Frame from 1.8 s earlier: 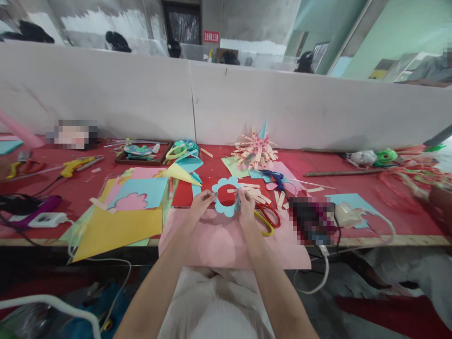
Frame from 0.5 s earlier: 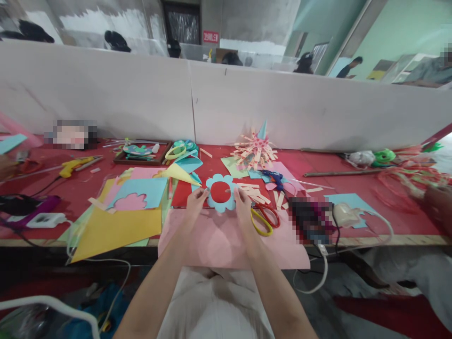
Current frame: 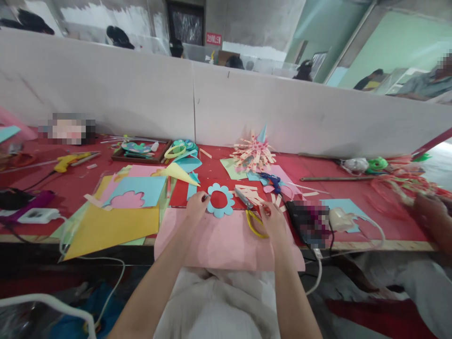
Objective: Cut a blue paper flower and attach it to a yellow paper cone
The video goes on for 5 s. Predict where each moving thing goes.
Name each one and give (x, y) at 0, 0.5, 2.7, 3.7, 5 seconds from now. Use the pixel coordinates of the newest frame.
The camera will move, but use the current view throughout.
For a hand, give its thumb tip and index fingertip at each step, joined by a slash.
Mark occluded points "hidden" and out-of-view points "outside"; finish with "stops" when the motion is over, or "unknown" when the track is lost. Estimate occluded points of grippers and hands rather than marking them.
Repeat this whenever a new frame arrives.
blue paper flower ring: (219, 200) (219, 200) (217, 192) (222, 192) (228, 183)
yellow paper cone: (177, 172) (177, 172) (177, 172) (177, 172) (186, 167)
left hand: (208, 197)/(207, 202) (208, 196)/(207, 200) (209, 191)/(207, 191) (205, 190)/(206, 192) (187, 173)/(185, 164)
right hand: (262, 205)/(260, 205) (264, 199)/(266, 203) (235, 190)/(230, 189) (237, 191)/(235, 192) (243, 189)/(241, 190)

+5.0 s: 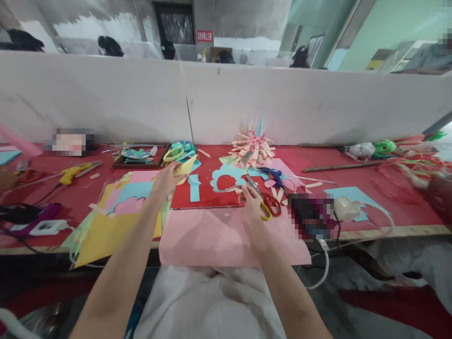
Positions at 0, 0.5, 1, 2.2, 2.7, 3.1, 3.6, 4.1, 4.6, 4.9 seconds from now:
blue paper flower ring: (227, 181) (241, 178) (224, 179) (227, 201) (225, 202) (223, 200) stops
yellow paper cone: (184, 169) (220, 184) (225, 184) (222, 187) stops
left hand: (185, 174)/(183, 166) (224, 191)/(219, 181) (228, 198)/(225, 185) (222, 193)/(220, 181) (223, 195)/(217, 180) (219, 190)/(216, 182) (206, 188)/(208, 180) stops
right hand: (243, 186)/(241, 187) (259, 185)/(253, 184) (247, 186)/(236, 185) (236, 192)/(232, 199) (239, 190)/(234, 195) unknown

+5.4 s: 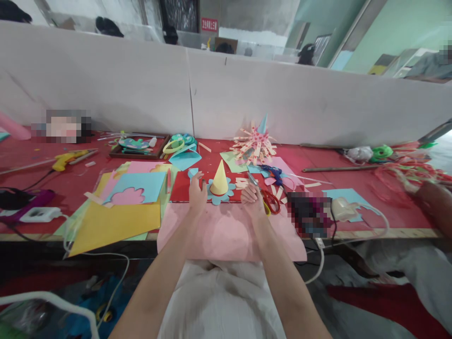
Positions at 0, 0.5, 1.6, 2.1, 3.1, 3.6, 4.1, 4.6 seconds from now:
small blue paper scrap: (193, 172) (193, 172) (191, 173) (190, 173) (181, 172) (168, 179) stops
left hand: (202, 180)/(203, 173) (203, 184)/(203, 174) (203, 184)/(197, 177) (201, 183)/(200, 178) (190, 176)/(186, 166) (175, 174)/(159, 167) (196, 175)/(189, 164) (214, 182)/(211, 168)
right hand: (251, 184)/(256, 194) (249, 184)/(254, 195) (246, 185)/(252, 196) (247, 185)/(253, 196) (246, 185)/(251, 197) (246, 186)/(251, 197) (233, 190)/(236, 202) (227, 193)/(230, 204)

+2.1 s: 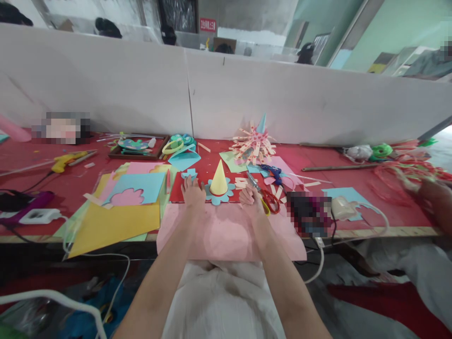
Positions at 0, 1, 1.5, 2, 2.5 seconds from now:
small blue paper scrap: (189, 173) (180, 172) (167, 179) stops
left hand: (201, 183)/(199, 179) (190, 176)/(185, 166) (174, 174)/(158, 168) (195, 176)/(188, 165) (213, 182)/(210, 168)
right hand: (246, 185)/(253, 196) (245, 185)/(251, 196) (245, 186)/(250, 197) (232, 190)/(236, 202) (226, 193)/(229, 204)

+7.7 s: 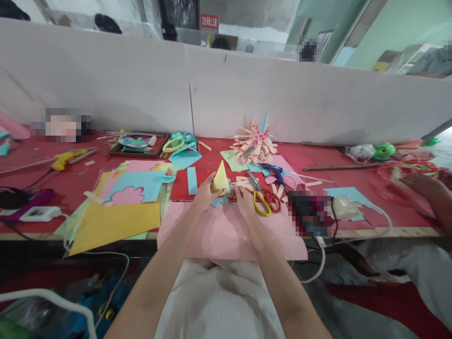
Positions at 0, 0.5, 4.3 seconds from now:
yellow paper cone: (221, 179) (221, 179) (219, 167)
left hand: (222, 190)/(216, 172) (222, 187)/(218, 172) (207, 203)/(208, 183)
right hand: (236, 186)/(231, 190) (232, 193)/(225, 189) (270, 194)/(267, 199)

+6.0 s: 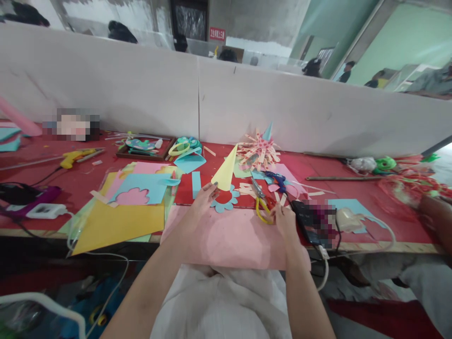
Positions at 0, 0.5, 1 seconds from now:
yellow-handled scissors: (261, 203) (260, 201) (269, 185)
left hand: (209, 205)/(208, 187) (209, 204)/(206, 188) (215, 186)/(212, 185)

